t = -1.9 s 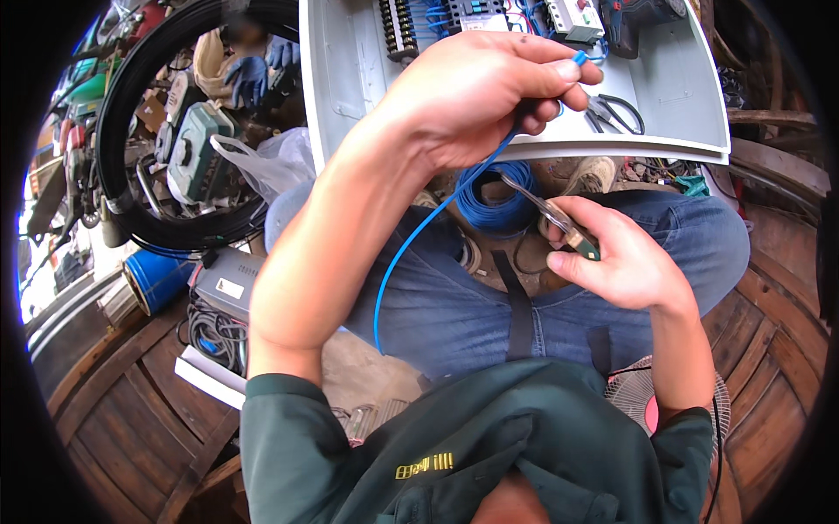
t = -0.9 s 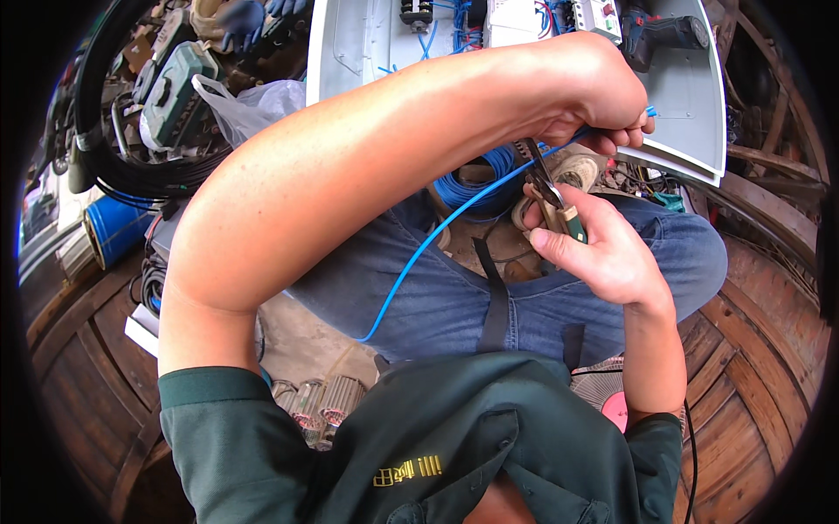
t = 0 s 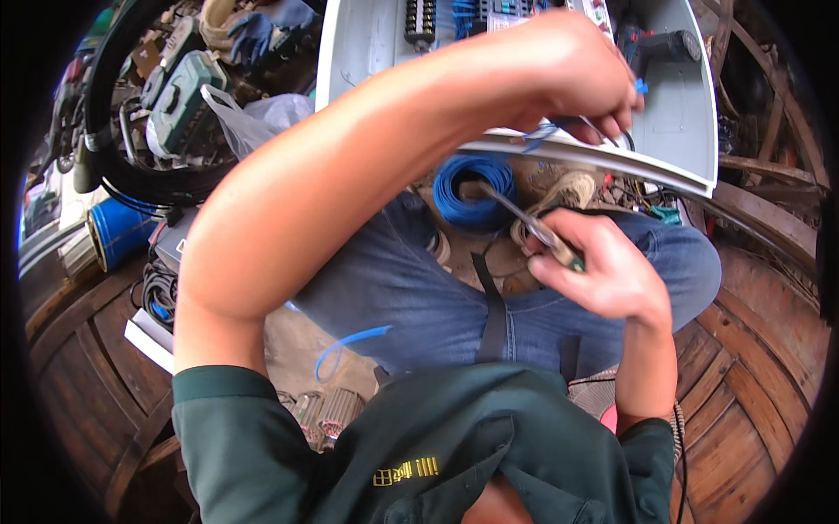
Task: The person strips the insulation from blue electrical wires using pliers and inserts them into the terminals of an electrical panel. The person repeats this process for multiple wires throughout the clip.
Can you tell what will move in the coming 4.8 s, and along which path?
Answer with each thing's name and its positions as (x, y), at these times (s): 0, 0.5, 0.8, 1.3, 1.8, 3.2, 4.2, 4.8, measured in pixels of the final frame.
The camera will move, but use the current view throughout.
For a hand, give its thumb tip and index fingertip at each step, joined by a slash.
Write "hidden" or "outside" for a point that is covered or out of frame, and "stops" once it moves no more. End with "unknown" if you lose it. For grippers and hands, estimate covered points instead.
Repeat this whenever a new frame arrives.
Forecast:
wire stripping pliers with tan and green handles: (541, 233) (733, 90) (703, 100) (667, 84) (620, 119) (588, 263) (582, 242) (610, 237)
short piece of blue wire: (583, 118) (436, 43) (453, 35) (489, 28) (561, 68) (574, 243) (555, 218) (586, 190)
left hand: (641, 84)/(639, 100) (455, 32)/(458, 34) (466, 27)/(465, 28) (498, 20)/(498, 21) (581, 81)/(573, 81) (598, 256)/(576, 246) (584, 241)/(564, 224) (594, 205)/(592, 223)
right hand: (547, 271)/(544, 249) (735, 70)/(703, 49) (685, 116)/(662, 91) (643, 99)/(642, 72) (623, 158)/(639, 88) (587, 288)/(601, 253) (569, 262)/(585, 236) (600, 253)/(606, 227)

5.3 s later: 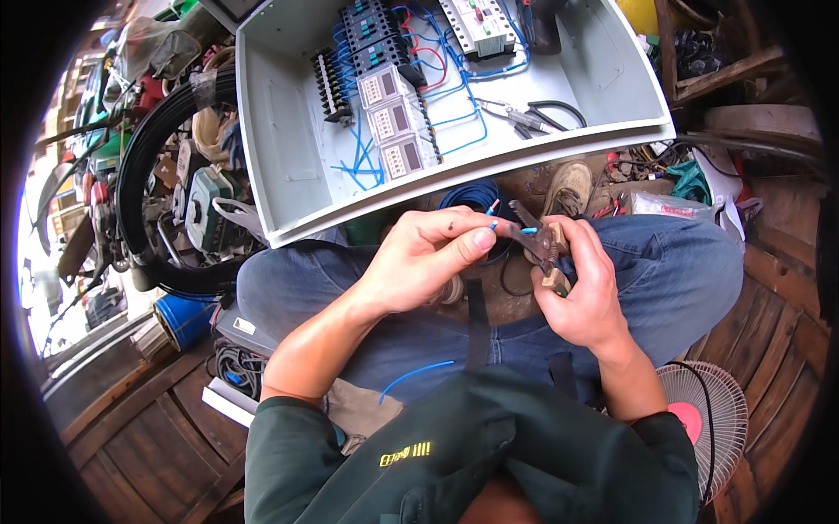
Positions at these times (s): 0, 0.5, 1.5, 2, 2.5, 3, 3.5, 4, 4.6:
wire stripping pliers with tan and green handles: (548, 249) (537, 252) (534, 260) (536, 261) (537, 260) (537, 260) (532, 274) stops
short piece of blue wire: (498, 225) (494, 239) (496, 245) (496, 246) (497, 246) (496, 247) (477, 253) (482, 257) (490, 253)
left hand: (490, 236)/(509, 233) (488, 250)/(503, 242) (485, 257)/(498, 253) (488, 256)/(500, 250) (488, 257)/(500, 255) (487, 256)/(499, 258) (505, 273)/(494, 268) (506, 280)/(476, 266) (505, 283)/(465, 263)
right hand: (546, 271)/(552, 223) (550, 280)/(554, 221) (548, 283)/(541, 239) (549, 285)/(542, 238) (554, 284)/(545, 238) (555, 284)/(546, 239) (531, 299)/(533, 260) (521, 294)/(524, 260) (521, 287)/(522, 257)

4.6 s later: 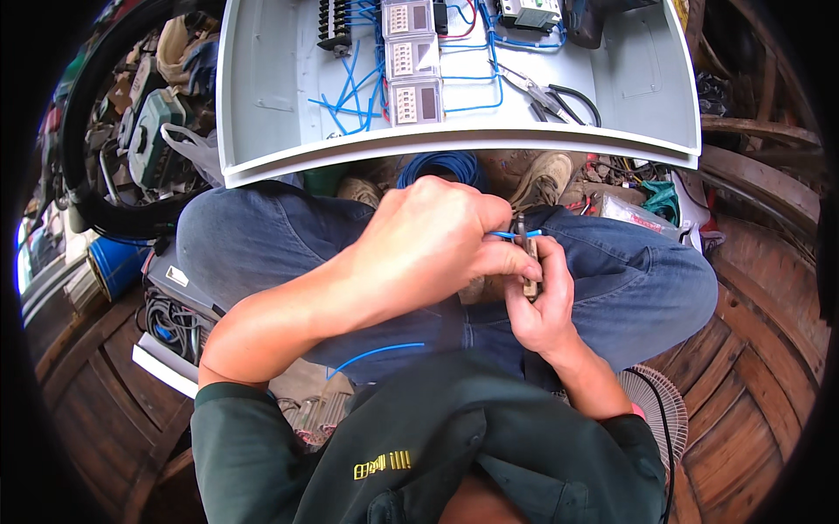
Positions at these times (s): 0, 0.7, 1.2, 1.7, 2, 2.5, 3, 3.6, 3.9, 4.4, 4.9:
wire stripping pliers with tan and green handles: (528, 258) (554, 241) (585, 249) (547, 261) (584, 238) (531, 251) (531, 254) (529, 261) (585, 241) (547, 245) (535, 249)
short piece of blue wire: (505, 234) (480, 217) (493, 220) (494, 256) (498, 224) (485, 231) (482, 233) (464, 234) (476, 215) (375, 32) (496, 43)
left hand: (516, 271)/(474, 240) (538, 259)/(482, 252) (495, 179)/(530, 215) (493, 265)/(498, 257) (507, 235)/(505, 231) (509, 242)/(511, 233) (503, 245)/(508, 234) (522, 254)/(475, 247) (526, 236)/(500, 234) outside/(406, 3) (519, 23)/(506, 33)
right hand: (514, 273)/(523, 241) (524, 263)/(509, 234) (537, 253)/(537, 238) (510, 267)/(521, 248) (538, 258)/(556, 223) (531, 271)/(555, 227) (535, 275)/(559, 233) (522, 277)/(542, 246) (564, 254)/(586, 210) (522, 268)/(561, 205) (509, 267)/(535, 208)

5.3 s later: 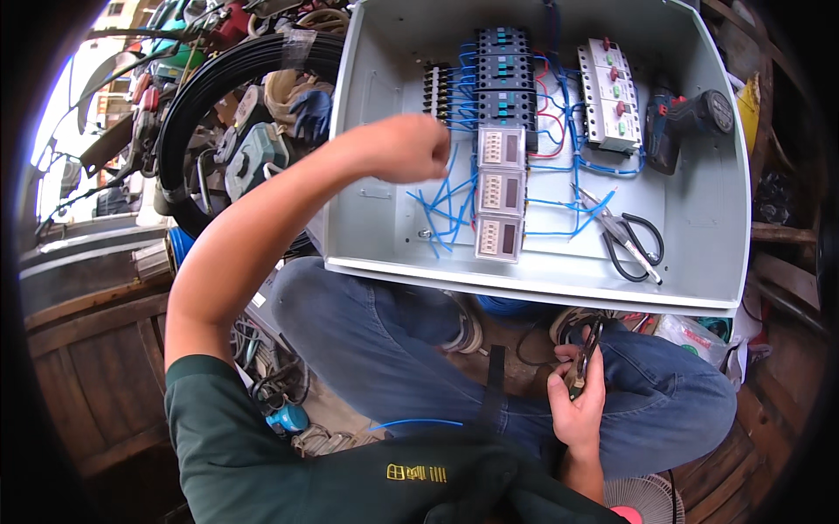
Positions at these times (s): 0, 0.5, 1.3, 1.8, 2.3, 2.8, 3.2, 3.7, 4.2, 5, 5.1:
wire stripping pliers with tan and green handles: (582, 363) (579, 361) (579, 363) (577, 367) (580, 370) (682, 425) (660, 387) (605, 409) (650, 398) (621, 395) (621, 387)
bunch of short blue wires: (444, 212) (444, 212) (445, 195) (448, 191) (423, 185) (618, 443) (593, 455) (552, 439) (551, 419) (598, 476) (602, 478)
left hand: (449, 177)/(438, 164) (477, 215)/(449, 176) (455, 209)/(437, 180) (454, 212)/(440, 204) (438, 189)/(434, 194) (595, 359)/(599, 378) (591, 398)/(583, 419) (539, 255)/(569, 276) (546, 264)/(569, 270) (587, 357)/(602, 341) (587, 348)/(604, 334)
right hand: (553, 379)/(586, 330) (552, 377)/(582, 329) (550, 382)/(576, 333) (550, 385)/(575, 335) (552, 387)/(578, 341) (626, 417)/(672, 373) (614, 388)/(638, 349) (539, 414)/(595, 375) (589, 404)/(617, 365) (570, 396)/(585, 365) (566, 395)/(585, 360)

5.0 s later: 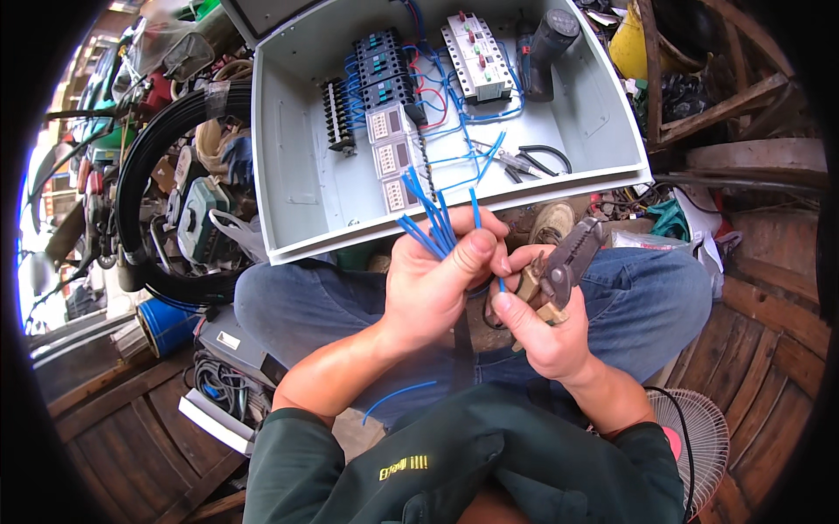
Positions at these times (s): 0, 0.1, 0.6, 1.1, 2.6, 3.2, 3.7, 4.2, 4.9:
wire stripping pliers with tan and green handles: (556, 280) (553, 274) (544, 299) (584, 267) (506, 333) (515, 312) (535, 292) (572, 245) (532, 308)
bunch of short blue wires: (446, 242) (446, 237) (449, 231) (454, 247) (479, 345) (491, 351) (491, 328) (432, 236) (442, 278)
left hand: (485, 239)/(500, 226) (481, 230)/(498, 220) (469, 203)/(488, 208) (474, 223)/(491, 215) (504, 328)/(510, 338) (507, 354)/(513, 344) (501, 334)/(509, 343) (477, 233)/(483, 236) (483, 292)/(479, 291)
right hand: (503, 296)/(506, 264) (499, 296)/(506, 261) (495, 296)/(506, 264) (525, 271)/(552, 234) (505, 336)/(489, 308) (496, 335)/(495, 318) (498, 321)/(499, 294) (524, 264)/(534, 217) (518, 318)/(535, 283)

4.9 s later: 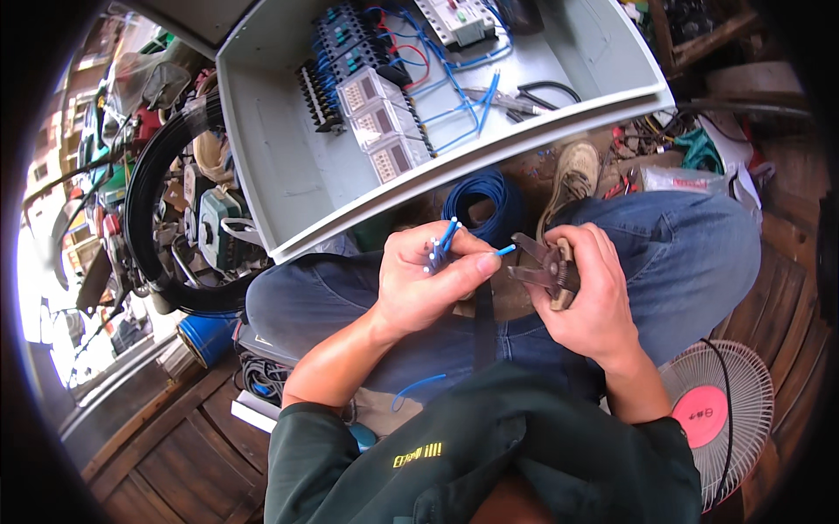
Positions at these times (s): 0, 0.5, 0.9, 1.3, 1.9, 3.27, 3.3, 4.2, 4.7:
wire stripping pliers with tan and green handles: (556, 271) (543, 275) (542, 277) (540, 274) (549, 259) (528, 272) (529, 272) (527, 275) (528, 281)
bunch of short blue wires: (442, 252) (450, 264) (448, 263) (449, 257) (467, 247) (447, 273) stops
left hand: (491, 262)/(487, 261) (493, 276)/(489, 274) (495, 272)/(484, 273) (517, 278)/(484, 272) (536, 266)/(490, 257) (479, 269)/(478, 264) (481, 270)/(479, 265) (480, 274)/(479, 274) (481, 277)/(475, 277)
right hand: (542, 284)/(554, 241) (540, 286)/(554, 246) (541, 286)/(550, 252) (535, 292)/(544, 255) (528, 278)/(541, 241) (516, 287)/(525, 242) (517, 286)/(526, 241) (529, 288)/(532, 246) (530, 291)/(532, 259)

